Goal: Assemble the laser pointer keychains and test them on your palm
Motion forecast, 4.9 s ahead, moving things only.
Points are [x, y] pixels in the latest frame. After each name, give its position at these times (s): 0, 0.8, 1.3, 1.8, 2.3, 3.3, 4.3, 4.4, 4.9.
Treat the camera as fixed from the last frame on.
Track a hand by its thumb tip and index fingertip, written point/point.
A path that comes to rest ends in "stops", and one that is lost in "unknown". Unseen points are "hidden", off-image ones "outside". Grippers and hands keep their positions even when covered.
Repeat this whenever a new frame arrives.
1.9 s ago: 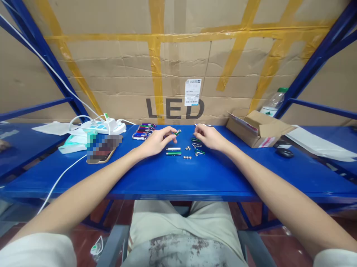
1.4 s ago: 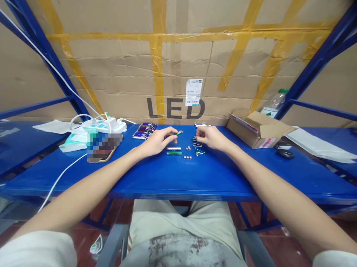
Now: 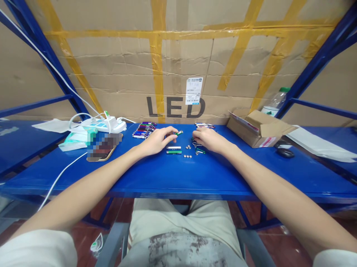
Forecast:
green laser pointer barrel: [177, 133] [173, 137] [172, 139] [170, 138] [169, 139] [170, 140] stops
left hand: [177, 135]/[178, 135] [174, 138]/[175, 137] [175, 139]/[176, 140] [172, 138]/[173, 138] [170, 140]/[171, 139] [170, 140]/[170, 140] [171, 141]/[173, 140] stops
right hand: [195, 137]/[196, 142] [191, 135]/[188, 135] [193, 136]/[189, 137] [191, 138]/[184, 139] [192, 139]/[181, 141] stops

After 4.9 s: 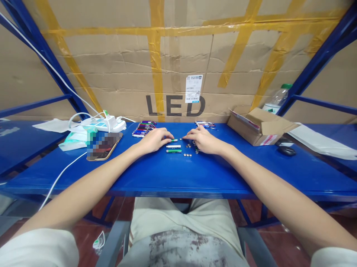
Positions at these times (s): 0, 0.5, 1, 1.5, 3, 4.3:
left hand: [172, 139]/[174, 140] [172, 138]/[174, 139] [168, 134]/[168, 137] [179, 141]/[177, 144] [180, 145]/[178, 143] [180, 144]/[177, 143]
right hand: [195, 140]/[181, 139] [195, 140]/[181, 138] [201, 129]/[195, 130] [199, 132]/[198, 132] [190, 137]/[190, 139] [185, 153]/[188, 154]

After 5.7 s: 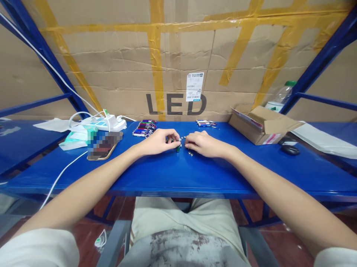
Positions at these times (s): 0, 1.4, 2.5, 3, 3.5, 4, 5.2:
left hand: [181, 144]/[179, 142] [181, 144]/[180, 142] [183, 146]/[183, 143] [185, 150]/[181, 144] [187, 150]/[181, 145] [186, 150]/[181, 145] [184, 147]/[181, 143]
right hand: [185, 145]/[189, 148] [192, 150]/[192, 151] [188, 141]/[187, 140] [185, 143]/[186, 142] [185, 143]/[185, 142] [184, 144]/[185, 143] [192, 157]/[195, 154]

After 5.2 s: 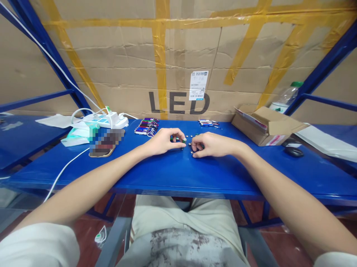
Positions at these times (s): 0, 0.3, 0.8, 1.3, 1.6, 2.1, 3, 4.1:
silver button battery: [194, 154] [193, 154] hidden hidden hidden hidden [191, 144] [187, 141]
right hand: [194, 156]/[197, 153] [195, 154]/[196, 154] [195, 153]/[195, 155] [194, 149]/[196, 152] [194, 153]/[197, 154] [192, 150]/[194, 151] [196, 146]/[195, 146] [190, 143]/[189, 141]

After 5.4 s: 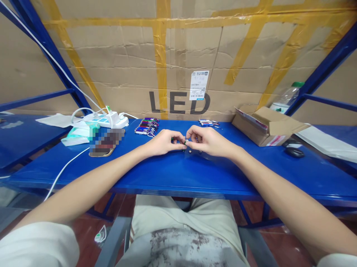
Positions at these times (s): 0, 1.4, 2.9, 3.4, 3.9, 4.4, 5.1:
silver button battery: [190, 151] [190, 151] [190, 150] [191, 150] [190, 148] [189, 145] [189, 141]
right hand: [188, 143]/[189, 140] [193, 151]/[193, 154] [189, 147]/[191, 151] [191, 150]/[192, 152] [190, 149]/[192, 152] [195, 152]/[196, 152] [192, 142]/[189, 140]

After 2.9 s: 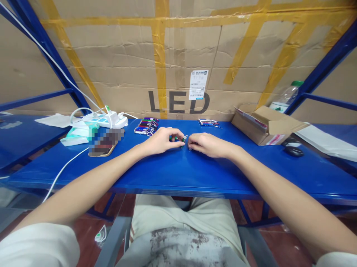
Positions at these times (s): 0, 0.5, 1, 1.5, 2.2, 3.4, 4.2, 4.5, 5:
silver button battery: [190, 149] [190, 149] [189, 148] [189, 145] [188, 141] hidden hidden hidden hidden
right hand: [189, 146]/[191, 150] [190, 149]/[192, 151] [190, 149]/[191, 152] [194, 152]/[196, 152] [191, 142]/[189, 140] [185, 142]/[187, 141] [198, 149]/[199, 150] [196, 152]/[196, 151] [192, 131]/[193, 132]

